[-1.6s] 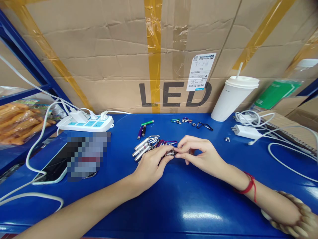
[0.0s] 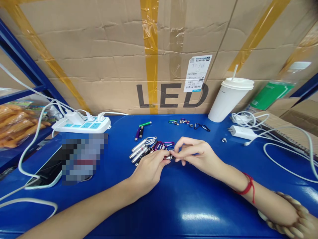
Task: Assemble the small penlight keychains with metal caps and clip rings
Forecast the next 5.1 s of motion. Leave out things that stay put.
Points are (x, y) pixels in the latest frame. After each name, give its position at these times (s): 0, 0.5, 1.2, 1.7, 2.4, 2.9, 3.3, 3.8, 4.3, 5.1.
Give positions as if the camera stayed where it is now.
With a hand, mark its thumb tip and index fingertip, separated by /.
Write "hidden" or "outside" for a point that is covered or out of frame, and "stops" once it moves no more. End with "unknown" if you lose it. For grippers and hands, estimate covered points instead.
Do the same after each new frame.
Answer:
left hand: (167, 158)/(171, 158) (168, 161)/(169, 163) (168, 163)/(168, 165) (170, 161)/(177, 154) (167, 158)/(172, 152) (166, 156)/(171, 152) (167, 157)/(173, 154) (167, 156)/(172, 151) (169, 159)/(172, 152) (168, 164)/(172, 161)
right hand: (177, 157)/(171, 161) (177, 159)/(176, 165) (172, 163)/(178, 167) (171, 162)/(181, 163) (172, 160)/(177, 158) (174, 157)/(170, 152) (175, 159)/(172, 158) (175, 157)/(173, 155) (176, 156)/(174, 160) (177, 162)/(178, 169)

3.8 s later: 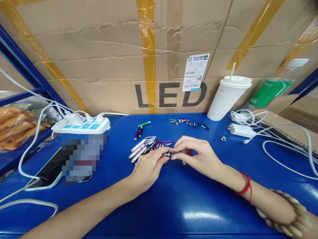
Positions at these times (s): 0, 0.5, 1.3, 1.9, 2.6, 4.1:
black penlight barrel: (165, 155) (166, 156) (167, 161) (167, 160) (166, 158) (168, 160)
small silver metal cap: (170, 154) (170, 155) (172, 161) (172, 160) (172, 156) hidden
left hand: (165, 156)/(171, 151) (168, 158)/(171, 152) (167, 163)/(171, 161) (167, 161)/(170, 160) (167, 158)/(170, 155) (172, 164)/(174, 157)
right hand: (174, 156)/(172, 154) (175, 156)/(173, 159) (175, 161)/(177, 168) (170, 163)/(178, 165) (168, 160)/(179, 161) (171, 133)/(170, 123)

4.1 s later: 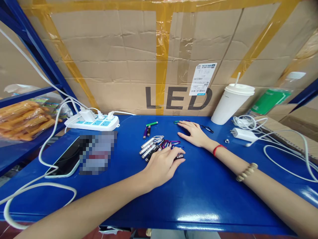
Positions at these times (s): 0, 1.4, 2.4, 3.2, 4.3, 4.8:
black penlight barrel: (178, 156) (172, 149) (170, 147) (168, 145) (173, 150) (172, 150)
left hand: (183, 159)/(183, 154) (177, 151)/(176, 148) (174, 148)/(176, 144) (171, 145)/(172, 142) (174, 151)/(174, 152) (172, 151)/(174, 150)
right hand: (178, 133)/(177, 124) (178, 135)/(175, 134) (176, 145)/(170, 135) (177, 147)/(174, 142) (176, 151)/(185, 152) (174, 152)/(177, 161)

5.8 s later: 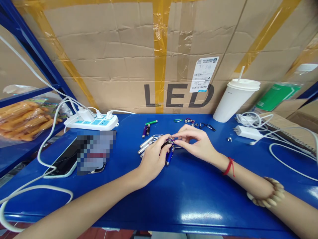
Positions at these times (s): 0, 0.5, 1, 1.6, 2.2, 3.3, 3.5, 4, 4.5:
black penlight barrel: (167, 142) (168, 143) (169, 145) (173, 151) (170, 146) (173, 147) (174, 150) (170, 145) (170, 144)
small silver metal cap: (172, 141) (173, 142) (174, 144) (178, 151) (174, 144) (177, 147) (178, 150) (174, 144) (174, 143)
left hand: (169, 143)/(173, 137) (169, 143)/(174, 138) (171, 145)/(175, 142) (176, 153)/(176, 152) (173, 146)/(177, 146) (173, 150)/(177, 148) (174, 153)/(180, 150) (171, 148)/(178, 140) (170, 145)/(174, 140)
right hand: (175, 141)/(172, 137) (174, 143)/(171, 140) (175, 145)/(173, 142) (178, 152)/(183, 147) (174, 146)/(175, 143) (179, 148)/(180, 150) (178, 153)/(182, 153) (174, 147)/(181, 149) (177, 147)/(174, 141)

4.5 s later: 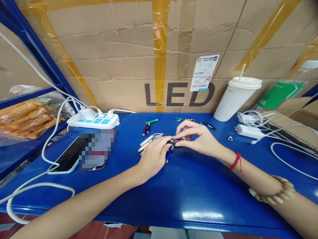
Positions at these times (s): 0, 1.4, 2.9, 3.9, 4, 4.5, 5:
left hand: (169, 143)/(174, 138) (171, 146)/(177, 141) (169, 147)/(170, 148) (168, 141)/(173, 136) (169, 140)/(174, 137) (170, 148)/(171, 150) (169, 145)/(171, 145)
right hand: (176, 145)/(173, 139) (173, 144)/(181, 148) (173, 147)/(182, 149) (173, 142)/(172, 137) (174, 141)/(174, 140) (174, 149)/(179, 151) (172, 147)/(182, 148)

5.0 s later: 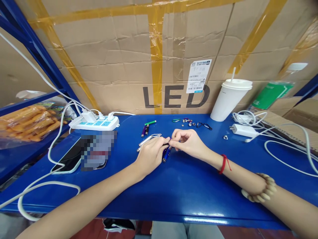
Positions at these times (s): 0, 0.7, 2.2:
left hand: (166, 144)/(168, 145) (169, 143)/(172, 140) (170, 148)/(177, 147)
right hand: (168, 145)/(177, 146) (189, 126)/(189, 121) (176, 140)/(177, 145)

